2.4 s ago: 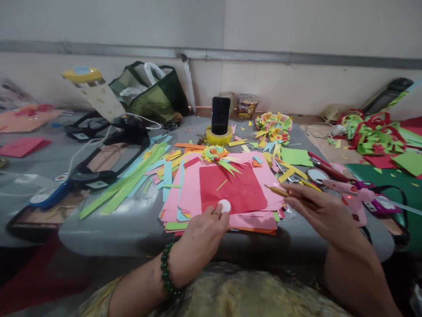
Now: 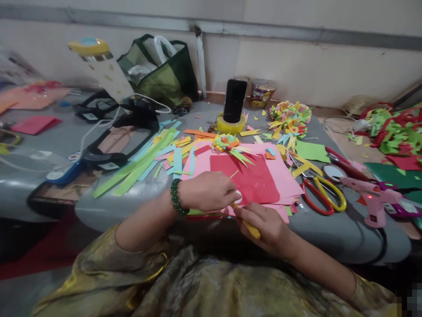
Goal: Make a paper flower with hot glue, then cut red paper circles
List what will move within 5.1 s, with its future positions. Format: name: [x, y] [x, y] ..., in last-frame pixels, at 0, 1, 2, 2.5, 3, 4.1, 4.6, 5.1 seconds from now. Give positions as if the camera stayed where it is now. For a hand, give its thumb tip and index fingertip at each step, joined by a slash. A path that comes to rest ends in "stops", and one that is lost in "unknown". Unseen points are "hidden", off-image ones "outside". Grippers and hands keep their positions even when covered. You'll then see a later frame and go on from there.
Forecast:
yellow pen: [247, 223] [266, 200] [265, 192] stops
white bottle cap: [237, 197] [236, 196] [237, 197] [250, 192] stops
left hand: [237, 195]/[223, 203] [237, 194]/[222, 204] [231, 208]/[226, 211] [225, 216]/[219, 220] stops
right hand: [241, 218]/[229, 211] [258, 197]/[253, 199] [250, 198]/[250, 190] [250, 195]/[251, 185] [251, 198]/[250, 189] stops

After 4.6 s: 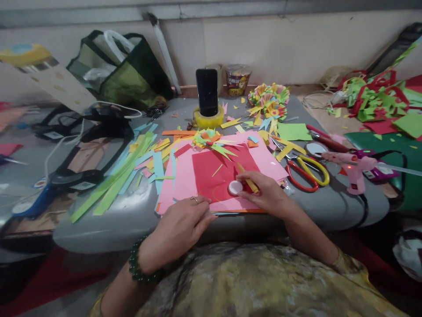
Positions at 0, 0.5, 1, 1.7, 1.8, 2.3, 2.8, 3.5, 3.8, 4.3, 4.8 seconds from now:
yellow pen: [248, 179] [248, 179] [248, 179] [249, 179] [249, 179] [249, 179] [268, 176] [229, 171] [246, 166] [265, 210] [242, 217]
left hand: [213, 212]/[208, 218] [214, 213]/[208, 216] [221, 212]/[217, 217] [228, 207]/[222, 212] [228, 207]/[222, 211] [226, 205]/[222, 212] [243, 215]/[238, 211] [244, 217]/[240, 206] [243, 216]/[239, 211] [239, 203]/[233, 210] [241, 193]/[226, 204]
right hand: [238, 191]/[234, 181] [238, 191]/[236, 181] [238, 191]/[235, 182] [238, 192]/[236, 182] [238, 192]/[236, 182] [238, 192]/[236, 183] [250, 178]/[243, 174] [219, 168]/[229, 181] [235, 165]/[243, 177] [255, 205]/[250, 209] [236, 208]/[231, 210]

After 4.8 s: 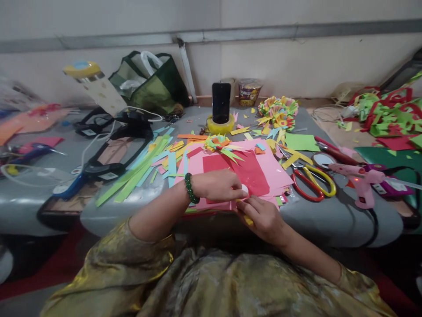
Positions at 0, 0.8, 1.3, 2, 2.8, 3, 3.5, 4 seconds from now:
yellow pen: [245, 216] [299, 212] [285, 219] [266, 215] [311, 178] [288, 167] hidden hidden
left hand: [245, 193]/[231, 203] [245, 201]/[235, 204] [246, 209]/[237, 214] [249, 224]/[232, 217] [220, 194]/[218, 188] [211, 186]/[209, 180] [212, 179]/[205, 166] [218, 167]/[208, 172]
right hand: [240, 206]/[235, 209] [290, 206]/[286, 208] [279, 214]/[276, 216] [271, 212]/[265, 211] [299, 176]/[296, 172] [288, 175]/[282, 167] [233, 192]/[232, 180] [236, 190]/[235, 181]

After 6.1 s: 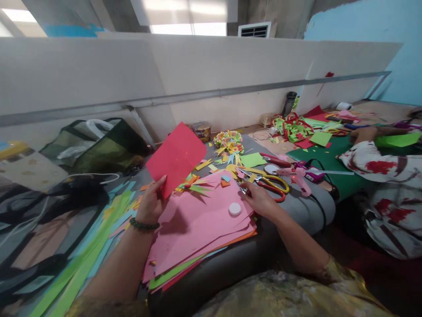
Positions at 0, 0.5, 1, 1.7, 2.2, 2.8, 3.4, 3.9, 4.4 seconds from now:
red paper sheet: [176, 158] [189, 171] [186, 167] [168, 164] [168, 165] [174, 164] [179, 171] [177, 177] [177, 175]
small dark thread snips: [243, 188] [248, 193] [247, 192] [215, 163] [214, 173] [223, 163] [221, 165] [221, 164] [217, 167]
left hand: [169, 174]/[163, 173] [176, 186]/[174, 177] [185, 183]/[180, 183] [168, 177]/[171, 177] [168, 176]/[174, 179] [170, 179]/[176, 175] [186, 182]/[187, 182] [189, 185]/[190, 184] [193, 191]/[190, 195]
right hand: [238, 192]/[235, 187] [250, 196]/[248, 194] [256, 197]/[251, 195] [205, 169]/[212, 168] [200, 177]/[215, 180] [208, 169]/[207, 165] [215, 156]/[212, 167] [206, 164]/[216, 170] [196, 173]/[212, 179]

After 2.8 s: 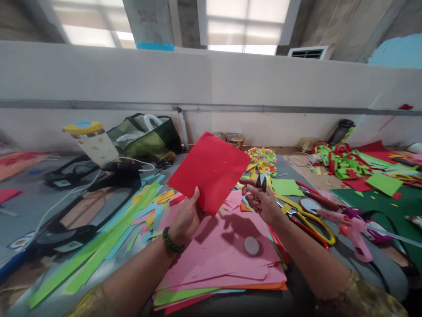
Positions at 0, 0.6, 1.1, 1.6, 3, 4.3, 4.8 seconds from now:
red paper sheet: [210, 172] [211, 181] [210, 187] [211, 185] [205, 189] [208, 190] [208, 192]
small dark thread snips: [261, 185] [259, 187] [258, 186] [254, 188] [231, 203] stops
left hand: [201, 185]/[207, 183] [215, 193]/[215, 193] [220, 199]/[219, 197] [221, 206]/[217, 209] [218, 194]/[218, 203] [221, 200]/[219, 206] [221, 199]/[215, 205]
right hand: [244, 187]/[240, 182] [257, 177]/[246, 186] [244, 182]/[249, 190] [231, 189]/[244, 198] [232, 195]/[232, 216] [232, 196]/[232, 212] [232, 195]/[233, 215]

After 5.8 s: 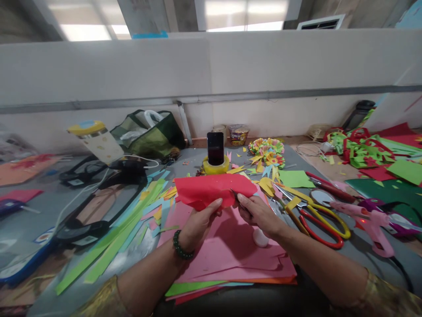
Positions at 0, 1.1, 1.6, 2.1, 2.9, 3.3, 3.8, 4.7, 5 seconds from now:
red paper sheet: [214, 190] [208, 185] [215, 188] [216, 187] [221, 184] [224, 185] [226, 188] [223, 187] [221, 188]
small dark thread snips: [236, 197] [238, 196] [236, 200] [235, 202] [234, 209] [233, 212] stops
left hand: [226, 198]/[218, 202] [222, 194]/[215, 193] [228, 201]/[221, 197] [230, 203]/[223, 200] [229, 211]/[227, 203] [229, 216]/[228, 206] [229, 221]/[229, 209] [226, 220]/[225, 211] [225, 222]/[226, 215]
right hand: [236, 192]/[244, 213] [241, 194]/[244, 209] [234, 196]/[244, 211] [234, 197]/[244, 210] [231, 204]/[243, 216] [229, 208]/[242, 220] [229, 213]/[242, 224] [231, 211]/[243, 222] [228, 212]/[240, 223]

